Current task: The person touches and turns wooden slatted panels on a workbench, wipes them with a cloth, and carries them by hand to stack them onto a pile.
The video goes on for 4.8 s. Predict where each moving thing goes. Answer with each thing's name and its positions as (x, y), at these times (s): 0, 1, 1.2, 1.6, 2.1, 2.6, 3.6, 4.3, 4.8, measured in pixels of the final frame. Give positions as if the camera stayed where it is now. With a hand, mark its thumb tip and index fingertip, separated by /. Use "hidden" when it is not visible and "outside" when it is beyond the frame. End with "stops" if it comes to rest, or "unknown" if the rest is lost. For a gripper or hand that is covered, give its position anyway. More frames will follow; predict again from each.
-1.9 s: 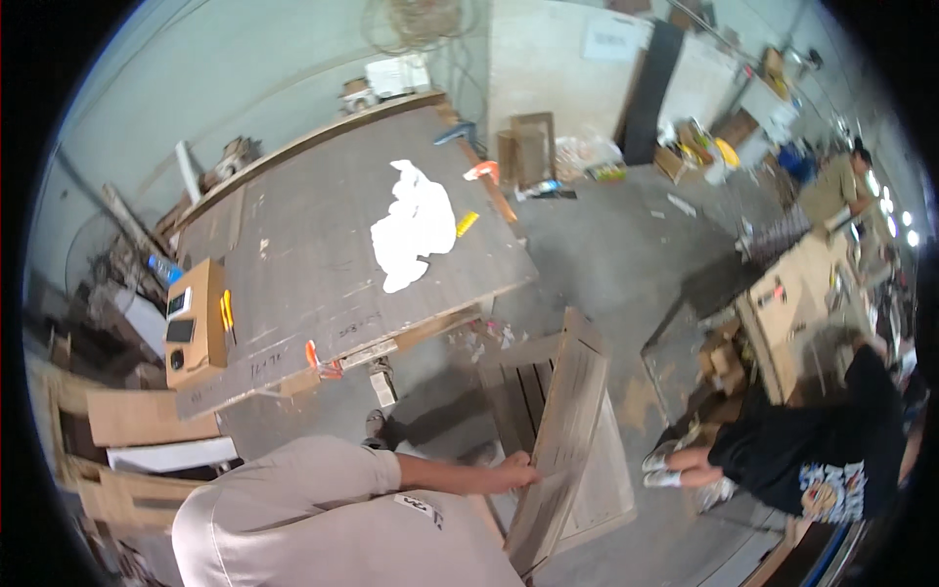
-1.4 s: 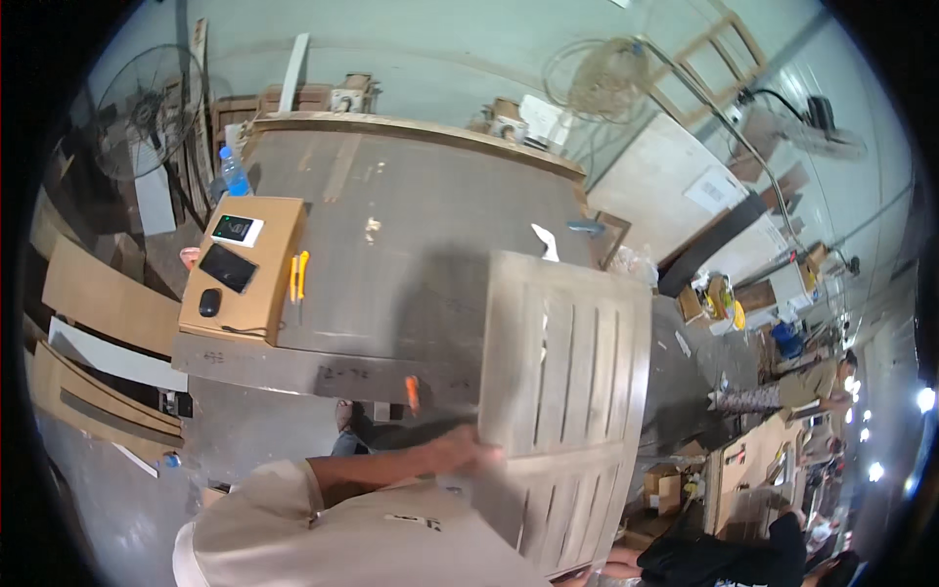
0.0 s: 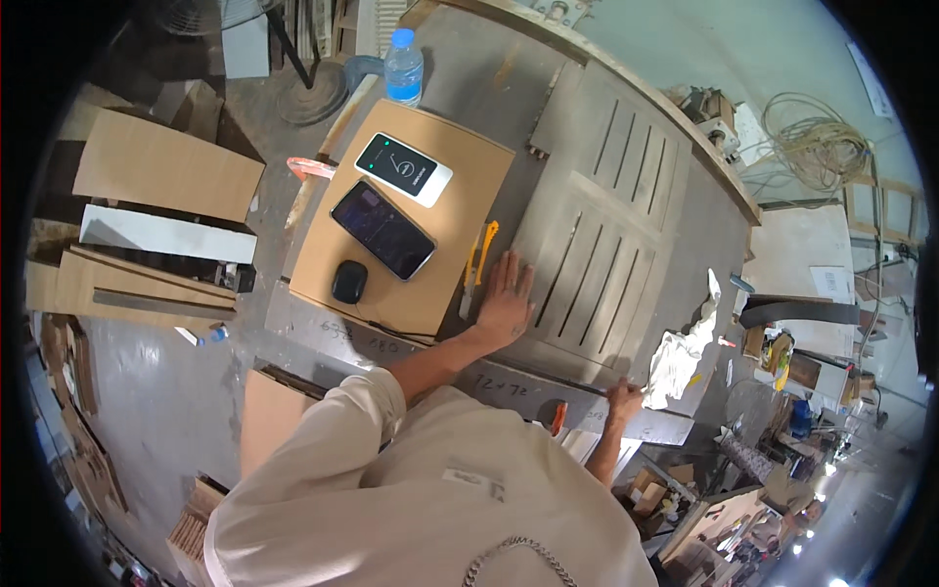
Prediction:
small dark sanding pad: hidden (644, 331) (663, 256) (661, 261) (661, 255) (667, 223) hidden hidden hidden
left hand: (528, 302)/(522, 266) (569, 254)/(552, 217) (566, 199)/(550, 168) (556, 208)/(551, 179) (550, 214)/(546, 184) (573, 149)/(548, 116) (573, 143)/(552, 114) stops
right hand: (618, 371)/(620, 381) (634, 327)/(656, 321) (647, 251)/(666, 247) (654, 255)/(667, 252) (651, 248)/(670, 247) (655, 218)/(675, 216) (662, 213)/(678, 209) stops

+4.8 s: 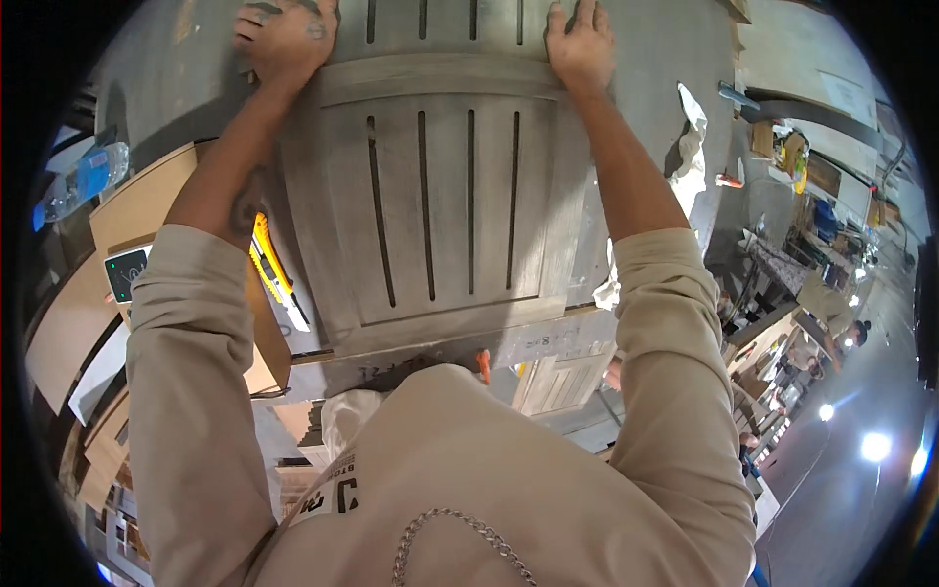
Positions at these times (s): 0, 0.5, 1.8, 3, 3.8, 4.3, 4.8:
grey wooden slatted panel: (437, 85) (431, 78) (412, 153) (604, 387) (635, 253) (641, 247) (641, 232)
left hand: outside (326, 13)/outside (271, 472)/(258, 478) (595, 534)/(552, 502) (414, 383)/(396, 376) (427, 368)/(419, 355) (423, 360)/(416, 346)
right hand: (559, 12)/outside (554, 165)/(579, 138) (518, 330)/(531, 306) (581, 583)/(608, 545) (591, 547)/(616, 519) (607, 509)/(669, 498) (619, 497)/(658, 504)

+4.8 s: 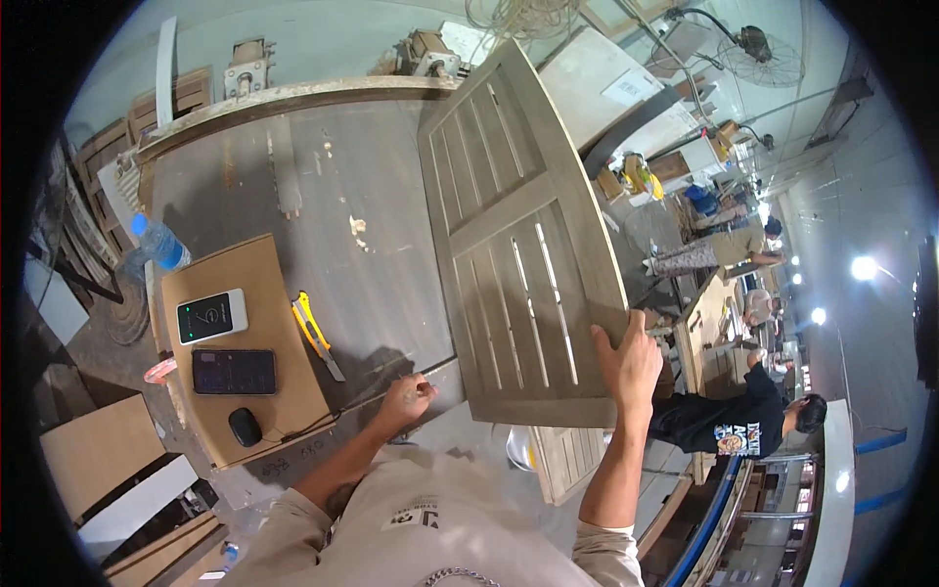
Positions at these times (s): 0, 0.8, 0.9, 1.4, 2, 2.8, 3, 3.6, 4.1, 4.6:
grey wooden slatted panel: (511, 227) (516, 227) (516, 252) (696, 406) outside outside outside outside stops
left hand: (436, 391)/(427, 390) (458, 308)/(456, 317) (449, 298)/(453, 308) (550, 308)/(546, 307) (544, 564)/(522, 555) (482, 570)/(470, 552) (477, 560)/(465, 543) (435, 452)/(424, 453) (427, 422)/(414, 420) (490, 365)/(475, 363)
right hand: (600, 330)/(632, 322) (597, 338)/(621, 323) (581, 337)/(602, 318) (640, 535)/(677, 516) outside outside outside (347, 569)/(330, 571) (346, 578)/(334, 575) (456, 494)/(458, 495)

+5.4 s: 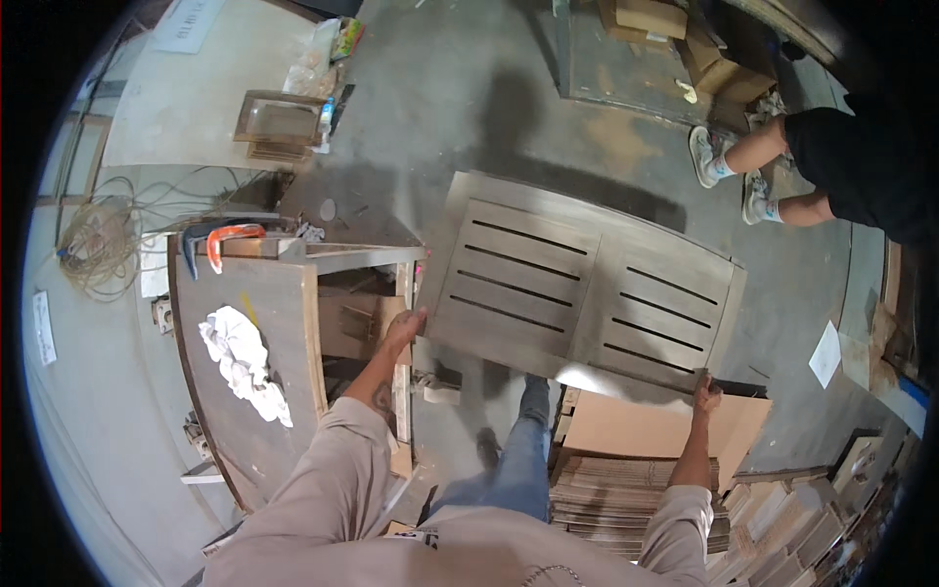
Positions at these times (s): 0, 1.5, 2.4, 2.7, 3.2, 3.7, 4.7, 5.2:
grey wooden slatted panel: (587, 293) (280, 446) (233, 474) (237, 469) (242, 452) stops
small dark sanding pad: hidden hidden hidden hidden (289, 415) (300, 415) (234, 379) hidden
left hand: (425, 311)/(416, 313) (270, 477)/(272, 462) (305, 521)/(300, 517) (319, 513)/(310, 508) (332, 506)/(322, 498) (329, 513)/(331, 505) (251, 459)/(248, 473) (247, 460)/(248, 476)
right hand: (705, 370)/(709, 382) (381, 443)/(408, 429) (321, 480)/(331, 476) (323, 481)/(336, 477) (298, 429)/(281, 402) (306, 424)/(287, 403) (234, 392)/(235, 370) (228, 400)/(217, 382)

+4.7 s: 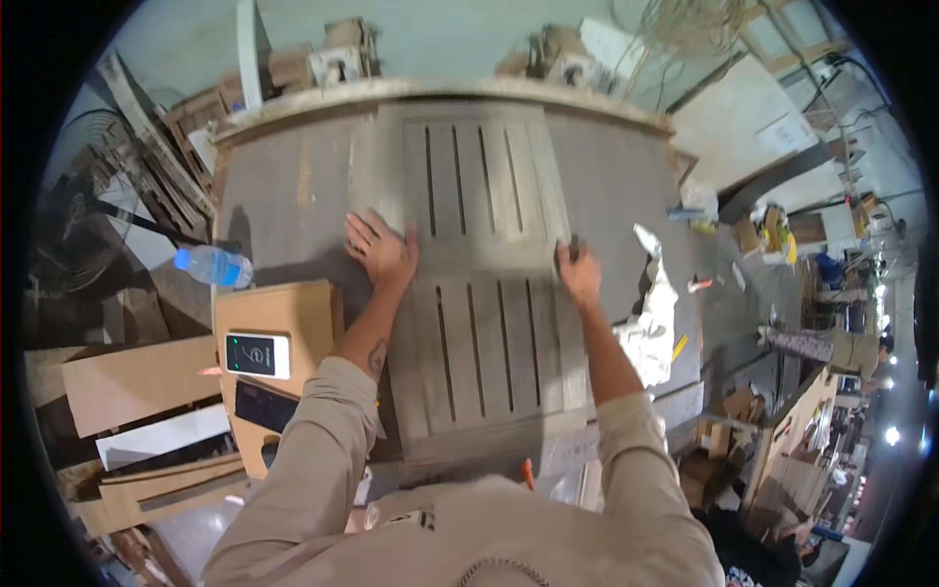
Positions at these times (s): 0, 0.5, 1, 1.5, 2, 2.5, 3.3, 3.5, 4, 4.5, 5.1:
grey wooden slatted panel: (477, 260) (473, 255) (468, 256) (476, 257) (469, 255) (472, 258) (475, 253) (475, 256) (490, 268) (487, 302) (484, 339)
small dark sanding pad: (574, 249) hidden hidden hidden hidden hidden hidden hidden hidden hidden (589, 442)
left hand: (407, 227)/(364, 211) (403, 218)/(355, 208) (398, 224)/(353, 217) (399, 225)/(356, 217) (401, 220)/(357, 214) (401, 226)/(359, 218) (397, 225)/(355, 213) (406, 271)/(365, 257) (426, 381)/(396, 361) (377, 393)/(379, 392) (385, 433)/(385, 443)
right hand: (558, 246)/(573, 243) (543, 230)/(563, 211) (542, 220)/(560, 200) (544, 221)/(559, 200) (544, 217)/(557, 196) (546, 219)/(560, 198) (562, 318)/(578, 298) (567, 393)/(583, 372) (587, 385)/(601, 368) (591, 414)/(595, 397) (567, 450)/(581, 432)

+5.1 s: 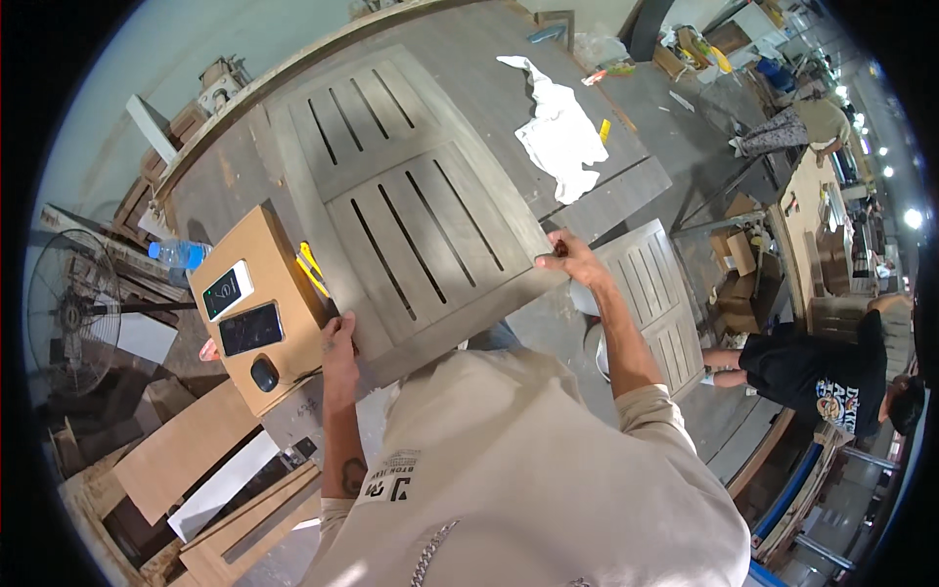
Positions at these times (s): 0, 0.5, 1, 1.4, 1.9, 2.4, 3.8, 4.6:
grey wooden slatted panel: (393, 183) (378, 169) (365, 190) (430, 149) (430, 125) (418, 104) (517, 99) (539, 571)
left hand: (350, 312)/(356, 325) (301, 299)/(308, 315) (294, 217)/(281, 229) (450, 177)/(427, 204) (422, 304)/(418, 327) (428, 268)/(429, 275) (445, 169)/(469, 190) (580, 520)/(565, 495)
right hand: (539, 264)/(548, 245) (547, 253)/(541, 244) (635, 254)/(598, 253) (552, 188)/(534, 201) (555, 151)/(549, 107) (554, 160)/(553, 118) (583, 379)/(626, 293) (464, 584)/(453, 569)

